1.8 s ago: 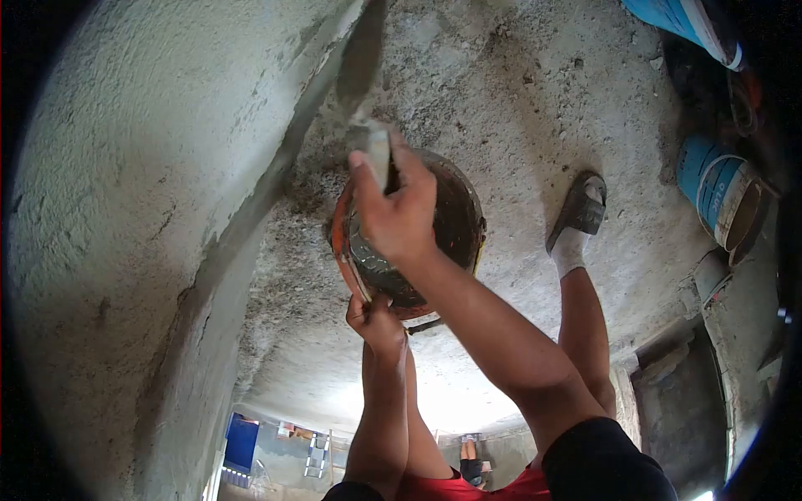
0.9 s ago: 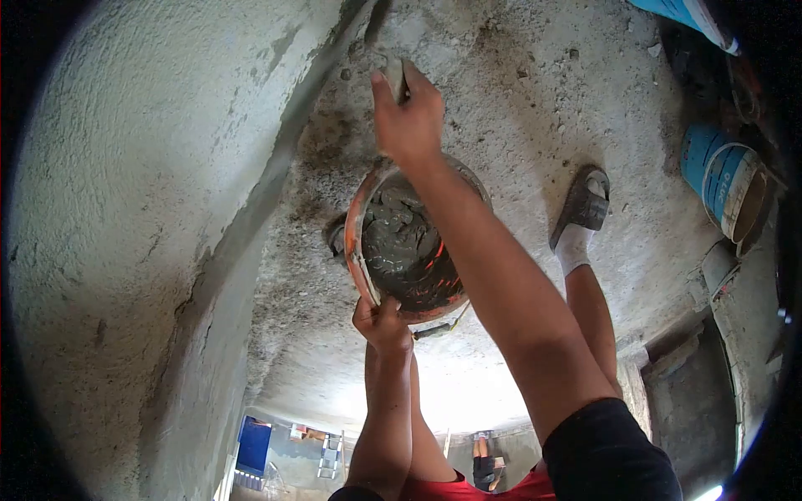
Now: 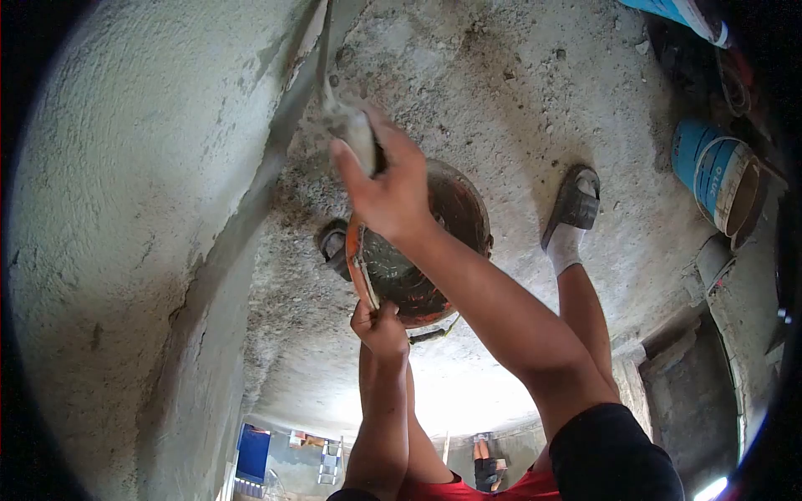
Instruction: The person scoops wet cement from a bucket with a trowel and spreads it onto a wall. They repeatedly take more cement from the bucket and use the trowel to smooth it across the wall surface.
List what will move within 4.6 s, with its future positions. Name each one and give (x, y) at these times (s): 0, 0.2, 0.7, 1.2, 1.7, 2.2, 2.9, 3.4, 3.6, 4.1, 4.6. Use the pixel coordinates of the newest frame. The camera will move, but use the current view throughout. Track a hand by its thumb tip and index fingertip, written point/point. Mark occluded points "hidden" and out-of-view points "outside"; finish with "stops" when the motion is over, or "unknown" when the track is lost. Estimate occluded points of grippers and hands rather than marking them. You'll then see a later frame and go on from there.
orange cement bucket: (419, 243) (414, 249) (421, 240) (422, 244) (428, 240) (420, 255) (415, 246) (414, 254) (421, 256) (405, 246) (417, 259)
pointed metal trowel: (328, 88) (385, 67) (275, 138) (303, 80) (280, 123) (333, 51) (488, 286) (451, 258) (445, 273) (458, 249) (443, 287)
left hand: (391, 303)/(384, 288) (391, 305)/(386, 290) (396, 298)/(388, 293) (393, 300)/(390, 289) (400, 306)/(397, 294) (399, 305)/(397, 296) (387, 307)/(386, 296) (394, 316)/(400, 316) (396, 314)/(398, 317) (382, 317)/(382, 304) (392, 316)/(393, 321)
right hand: (340, 139)/(355, 124) (379, 112)/(386, 119) (275, 195)/(285, 174) (292, 130)/(302, 121) (270, 168)/(276, 158) (327, 83)/(337, 85) (532, 298)/(532, 274) (483, 241)/(490, 236) (482, 263)/(493, 264) (491, 249)/(497, 246) (473, 271)/(481, 268)

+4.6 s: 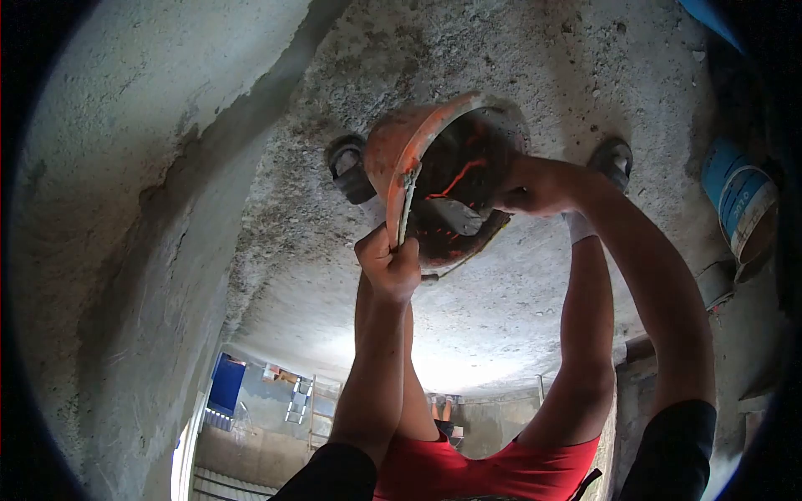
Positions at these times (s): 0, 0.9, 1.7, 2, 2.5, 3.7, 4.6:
orange cement bucket: (445, 179) (449, 159) (414, 172) (426, 160) (429, 160) hidden hidden
pointed metal trowel: (466, 218) (493, 205) outside (334, 44) (301, 69) outside hidden
left hand: (404, 240)/(405, 244) (397, 239)/(397, 230) (378, 233)/(368, 213) (381, 239)/(373, 229) (380, 219)/(372, 214) unknown
right hand: (503, 206)/(510, 207) (538, 208)/(544, 227) (352, 40)/(381, 26) (319, 88)/(344, 79) (313, 120)/(339, 97) unknown

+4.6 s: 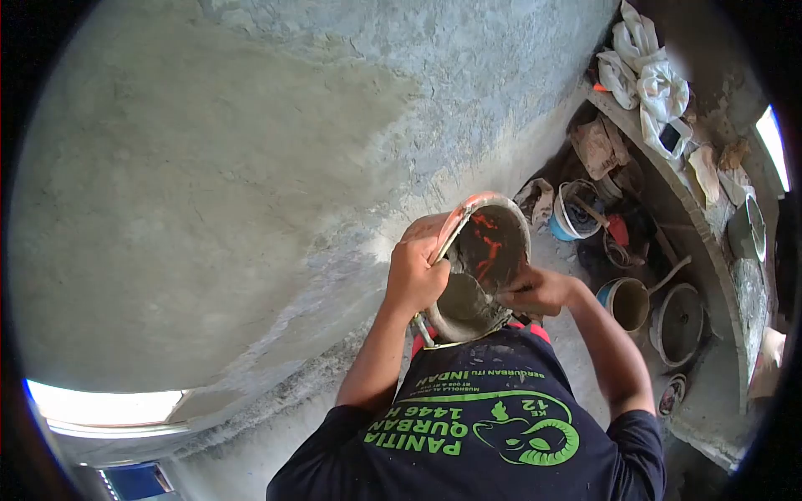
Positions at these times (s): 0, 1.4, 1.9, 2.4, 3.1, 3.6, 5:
orange cement bucket: (467, 263) (479, 270) (469, 272) (462, 276) (452, 321) (463, 319) (456, 325)
pointed metal trowel: (477, 302) (544, 290) (539, 292) (520, 291) (468, 278) (441, 255) (445, 254)
left hand: (439, 257)/(429, 265) (431, 277)/(432, 276) (422, 284)/(421, 283) (426, 294)/(423, 293) (439, 335)/(438, 329) (447, 330)/(445, 329) (444, 337)/(442, 336)
right hand: (509, 299)/(522, 308) (580, 318)/(562, 320) (574, 316)/(559, 318) (548, 310)/(543, 320) (473, 293)/(474, 292) (435, 267)/(441, 264) (440, 266)/(443, 265)

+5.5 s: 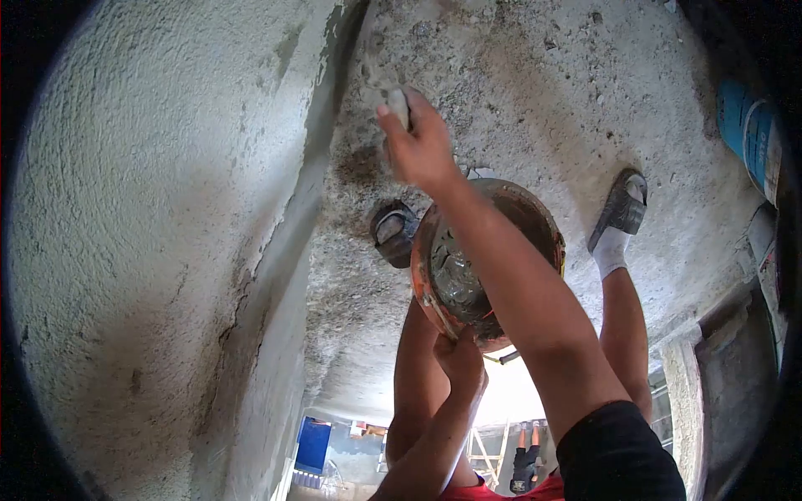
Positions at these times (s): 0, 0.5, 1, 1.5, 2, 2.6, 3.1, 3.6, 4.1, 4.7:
orange cement bucket: (486, 263) (486, 262) (491, 260) (486, 261) (487, 264) (488, 252) (513, 261) (543, 271) (510, 253) (440, 245)
pointed metal trowel: (367, 69) (389, 81) (318, 125) (333, 74) (358, 64) (575, 250) (553, 268) (536, 301) (554, 292) (543, 241)
left hand: (473, 322)/(462, 313) (470, 327)/(459, 314) (476, 325)/(468, 315) (472, 321)/(462, 310) (473, 324)/(463, 313) (480, 314)/(458, 294) (481, 330)/(483, 320) (500, 350)/(500, 353) (466, 344)/(463, 328) (429, 330)/(398, 296)
right hand: (382, 114)/(389, 106) (396, 124)/(399, 116) (334, 191)/(334, 163) (339, 130)/(346, 110) (360, 121)/(369, 108) (601, 300)/(573, 280) (602, 284)/(600, 267) (579, 278)/(576, 271) (599, 290)/(601, 305) (593, 265)/(584, 278)

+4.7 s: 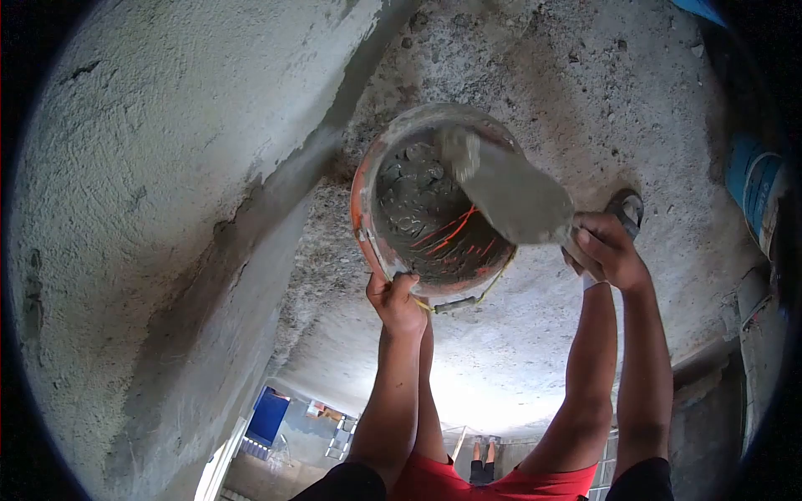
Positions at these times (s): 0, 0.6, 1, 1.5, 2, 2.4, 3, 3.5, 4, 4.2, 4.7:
orange cement bucket: (439, 200) (436, 210) (440, 201) (447, 212) (467, 220) (470, 237) (471, 219) (476, 236) (479, 222) (474, 226) (477, 291)
pointed metal trowel: (533, 207) (421, 50) (349, 103) (388, 32) (360, 63) (361, 119) (389, 99) (371, 136) (342, 133) (404, 31) (478, 412)
left hand: (412, 279)/(389, 240) (407, 272)/(396, 249) (408, 269)/(397, 247) (418, 270)/(409, 249) (434, 276)/(427, 265) (442, 283)/(437, 274) (442, 275)/(435, 261) (445, 278)/(444, 267) (430, 278)/(428, 270) (444, 276)/(440, 258) (424, 354)/(420, 332)
right hand: (577, 235)/(567, 251) (430, 95)/(433, 95) (364, 160)/(382, 129) (387, 78)/(394, 67) (357, 116)/(372, 98) (365, 164)/(372, 153) (380, 148)/(384, 136) (374, 189)/(379, 175) (364, 174)/(367, 153) (418, 72)/(416, 73) (503, 450)/(499, 415)

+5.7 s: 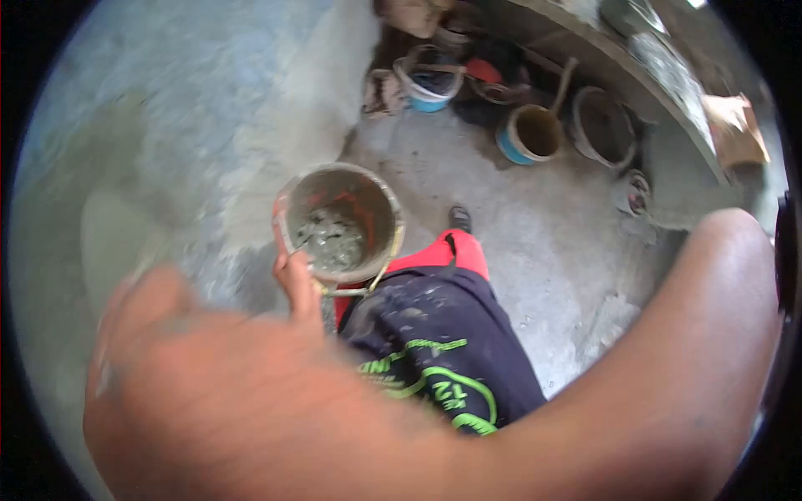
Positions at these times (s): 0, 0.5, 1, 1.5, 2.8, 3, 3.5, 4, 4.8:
orange cement bucket: (338, 225) (299, 242) (284, 253) (295, 252) (302, 211) (301, 205) (301, 190) (345, 192) (360, 234)
pointed metal trowel: (113, 257) (303, 215) (360, 247) (347, 260) (372, 203) (372, 194) (389, 178) (395, 190) (362, 182)
left hand: (305, 259)/(300, 245) (276, 274)/(266, 262) (258, 283)/(255, 289) (275, 285)/(267, 299) (274, 247)/(265, 262) (274, 237)/(262, 253) (274, 223)/(264, 237) (311, 222)/(307, 228) (353, 255)/(348, 250)
right hand: (476, 388)/(452, 258) (405, 256)/(375, 246) (417, 257)/(402, 235) (395, 221)/(389, 214) (421, 197)/(430, 216) (422, 197)/(430, 216) (441, 185)/(440, 206) (434, 201)/(436, 213) (373, 189)/(374, 188)

